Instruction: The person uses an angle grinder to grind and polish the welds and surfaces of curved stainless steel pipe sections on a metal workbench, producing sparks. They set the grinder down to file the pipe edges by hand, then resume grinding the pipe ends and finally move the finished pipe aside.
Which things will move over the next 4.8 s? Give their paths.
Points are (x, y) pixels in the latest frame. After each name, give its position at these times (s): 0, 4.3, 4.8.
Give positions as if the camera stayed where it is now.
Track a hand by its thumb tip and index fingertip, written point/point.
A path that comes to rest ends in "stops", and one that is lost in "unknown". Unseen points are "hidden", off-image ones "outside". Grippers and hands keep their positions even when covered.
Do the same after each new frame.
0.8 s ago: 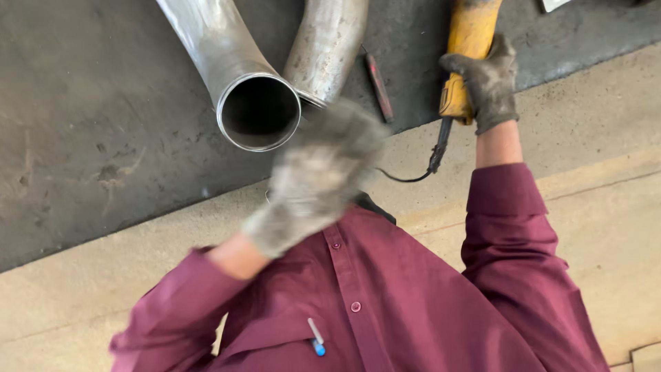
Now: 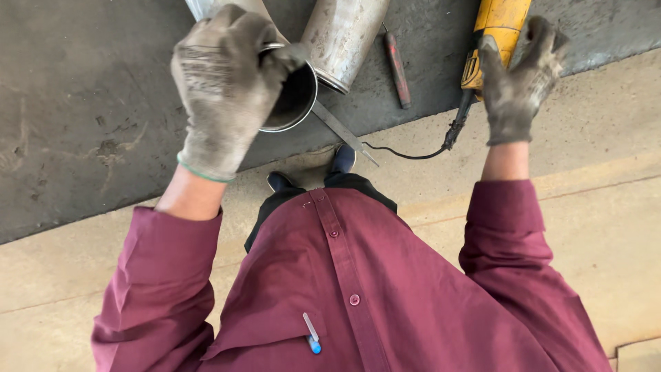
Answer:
bent stainless steel pipe: (212, 7) (205, 29) (189, 18)
red-handled deburring tool: (398, 68) (364, 107) (344, 116)
left hand: (285, 42)/(267, 45) (303, 144)/(314, 52) unknown
right hand: (490, 54)/(531, 21) (350, 119)/(375, 131) (356, 127)/(345, 87)

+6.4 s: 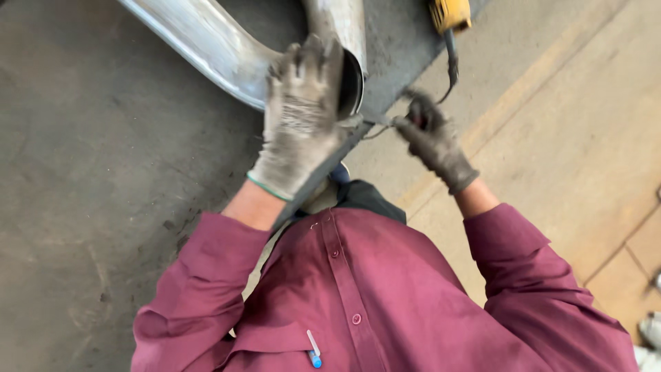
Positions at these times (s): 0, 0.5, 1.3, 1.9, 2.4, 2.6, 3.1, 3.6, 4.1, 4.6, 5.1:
bent stainless steel pipe: (196, 36) (240, 24) (215, 83) (211, 194) (224, 256) (224, 230) (227, 233) (234, 249) (209, 252) (212, 267) (207, 257)
red-handled deburring tool: (417, 116) (397, 10) (407, 28) stops
flat metal file: (374, 118) (374, 118) (374, 118) (327, 138) (345, 139) (343, 144) (350, 136) (316, 226) (251, 282) (244, 267) (225, 257)
left hand: (358, 121)/(330, 37) (365, 34)/(350, 18) (254, 200)/(250, 172) (179, 320)/(177, 315) (246, 207)/(204, 193) (259, 178)/(225, 167) (233, 333)/(185, 362) (226, 259)/(196, 259) (242, 294)/(166, 274) (241, 292)/(168, 275) (241, 290)/(171, 271)
right hand: (395, 126)/(404, 96) (396, 33)/(391, 3) (375, 71)/(376, 49) (368, 114)/(371, 88) (370, 121)/(367, 101) (367, 124)/(362, 103) (369, 128)/(362, 105) (335, 215)/(330, 184) (269, 265)/(253, 255) (262, 253)/(243, 241) (253, 242)/(224, 240)

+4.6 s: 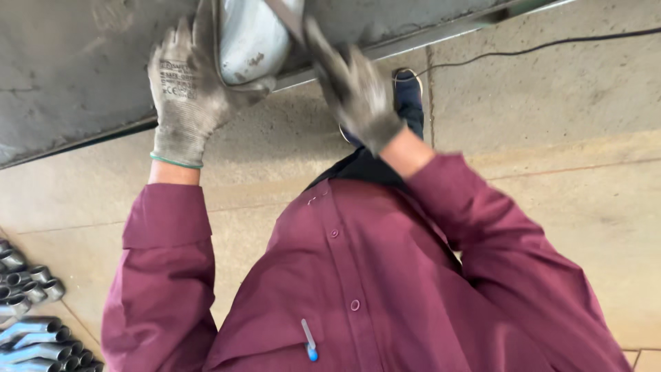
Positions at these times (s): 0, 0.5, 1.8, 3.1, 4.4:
bent stainless steel pipe: (253, 31) (255, 15) outside outside outside
flat metal file: (291, 23) outside (286, 64) outside outside
left hand: (269, 93)/outside (270, 90)/outside (268, 84)/(196, 22) (212, 102)/(227, 100) outside
right hand: (317, 59)/(307, 12) (316, 30)/outside (322, 72)/(305, 38) outside outside

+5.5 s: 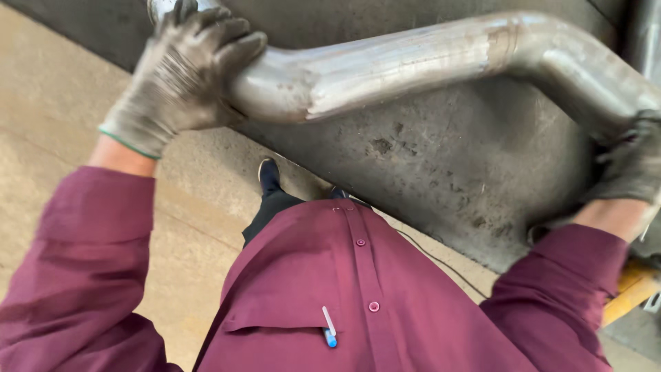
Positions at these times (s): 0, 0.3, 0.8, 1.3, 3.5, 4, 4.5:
bent stainless steel pipe: (413, 60) (421, 54) (418, 38) (418, 38) (424, 46) (417, 48) (408, 51)
left hand: (238, 109)/(256, 36) (272, 73)/outside (286, 52)/outside (280, 57)/outside (303, 48)/outside (286, 38)/outside (267, 40)/outside
right hand: (644, 98)/(652, 90) (654, 99)/outside (580, 86)/(577, 72) (311, 82)/(309, 32) (302, 69)/(308, 36) (314, 68)/(309, 39) (304, 94)/(300, 66)

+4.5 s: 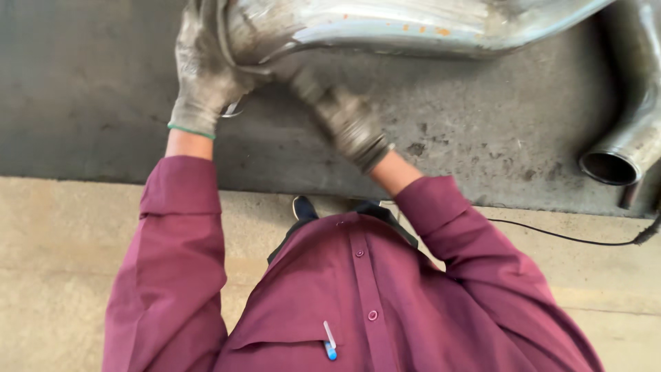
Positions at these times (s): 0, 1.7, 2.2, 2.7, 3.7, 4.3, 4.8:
bent stainless steel pipe: (413, 23) (327, 120) (338, 113) (358, 120) (353, 115) (404, 136) (382, 135)
flat metal file: hidden hidden (548, 232) (505, 244) (478, 187) (567, 147) (542, 161)
right hand: (326, 106)/(315, 82) (563, 90)/(574, 92) (531, 233)/(513, 228) (488, 264)/(502, 251) (503, 205)/(508, 179) (532, 177)/(565, 153) outside

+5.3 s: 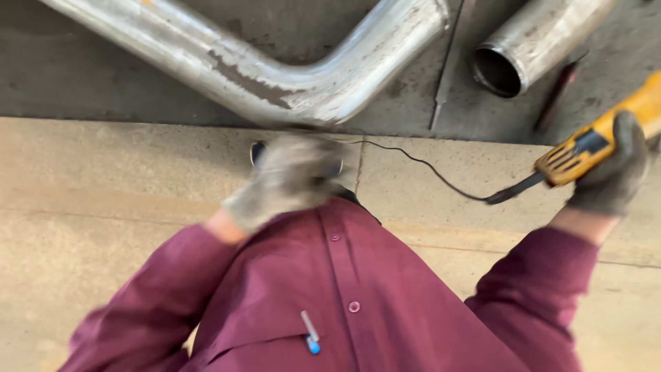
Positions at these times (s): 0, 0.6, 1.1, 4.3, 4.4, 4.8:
yellow angle grinder: (615, 129) (505, 282) (348, 302) (227, 135) (196, 118) (243, 163)
left hand: (338, 183)/(341, 149) (407, 300)/(440, 251) (331, 268)/(364, 270) unknown
right hand: (632, 111)/(627, 101) (551, 299)/(571, 239) (438, 338)/(467, 254) (288, 162)/(324, 107) (267, 151)/(306, 89) (294, 185)/(344, 130)

